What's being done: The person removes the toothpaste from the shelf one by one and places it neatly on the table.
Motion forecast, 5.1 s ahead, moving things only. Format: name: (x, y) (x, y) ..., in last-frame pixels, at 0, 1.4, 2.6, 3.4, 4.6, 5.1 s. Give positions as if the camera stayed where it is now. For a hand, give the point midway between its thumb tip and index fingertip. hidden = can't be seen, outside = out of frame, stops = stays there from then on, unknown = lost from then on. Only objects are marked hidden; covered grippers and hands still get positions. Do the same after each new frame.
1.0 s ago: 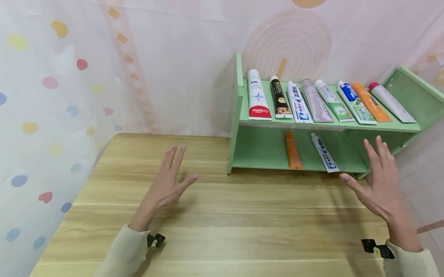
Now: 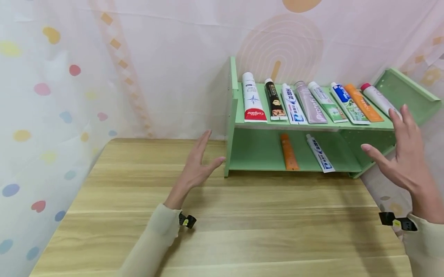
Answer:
silver toothpaste tube with pink cap: (382, 102) (382, 102) (382, 105) (384, 112) (383, 115) (388, 117)
left hand: (207, 142) (220, 141) stops
right hand: (365, 127) (365, 99) (360, 113) (377, 118) (382, 123) (389, 125)

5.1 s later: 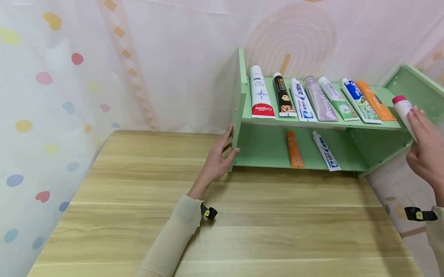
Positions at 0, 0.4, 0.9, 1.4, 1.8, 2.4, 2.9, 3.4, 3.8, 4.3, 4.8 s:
silver toothpaste tube with pink cap: (407, 117) (415, 123) (422, 139) (416, 157) (398, 168) (377, 180) (372, 186) (365, 194) (361, 199) (361, 205) (361, 208)
right hand: (403, 125) (410, 131) (415, 147) (409, 166) (389, 177) (370, 186) (365, 194) (360, 200) (355, 203) (354, 213) (352, 216)

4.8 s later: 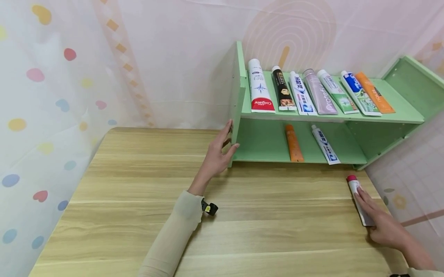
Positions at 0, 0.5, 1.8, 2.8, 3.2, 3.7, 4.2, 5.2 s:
right hand: (351, 209) (350, 201) (368, 160) (393, 119) (397, 99) (389, 89) (374, 82) (361, 90)

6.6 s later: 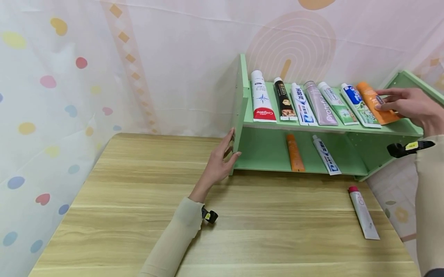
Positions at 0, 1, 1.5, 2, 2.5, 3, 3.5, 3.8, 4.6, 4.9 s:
large orange toothpaste tube: (377, 104) (388, 101) (390, 103) (394, 109) (399, 123) (403, 142) (397, 162) (388, 171) (365, 186) (361, 191)
right hand: (365, 97) (376, 95) (377, 100) (382, 105) (386, 120) (391, 141) (385, 159) (376, 168) (349, 180) (345, 185)

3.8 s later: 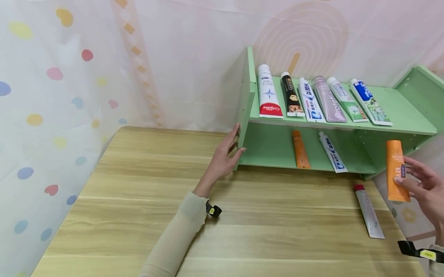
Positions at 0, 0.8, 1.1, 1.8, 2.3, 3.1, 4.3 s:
large orange toothpaste tube: (397, 171) (372, 185) (368, 191) (360, 203) (356, 210) stops
right hand: (385, 167) (356, 179) (351, 183) (344, 197) (344, 203) (339, 205) (348, 193)

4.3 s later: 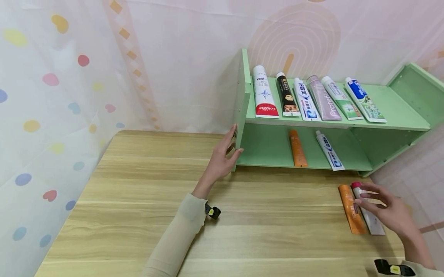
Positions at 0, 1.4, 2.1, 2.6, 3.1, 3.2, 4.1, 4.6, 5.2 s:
right hand: (345, 190) (367, 153) (381, 125) (388, 105) (394, 90) (392, 88) (366, 90) (355, 93) (351, 95)

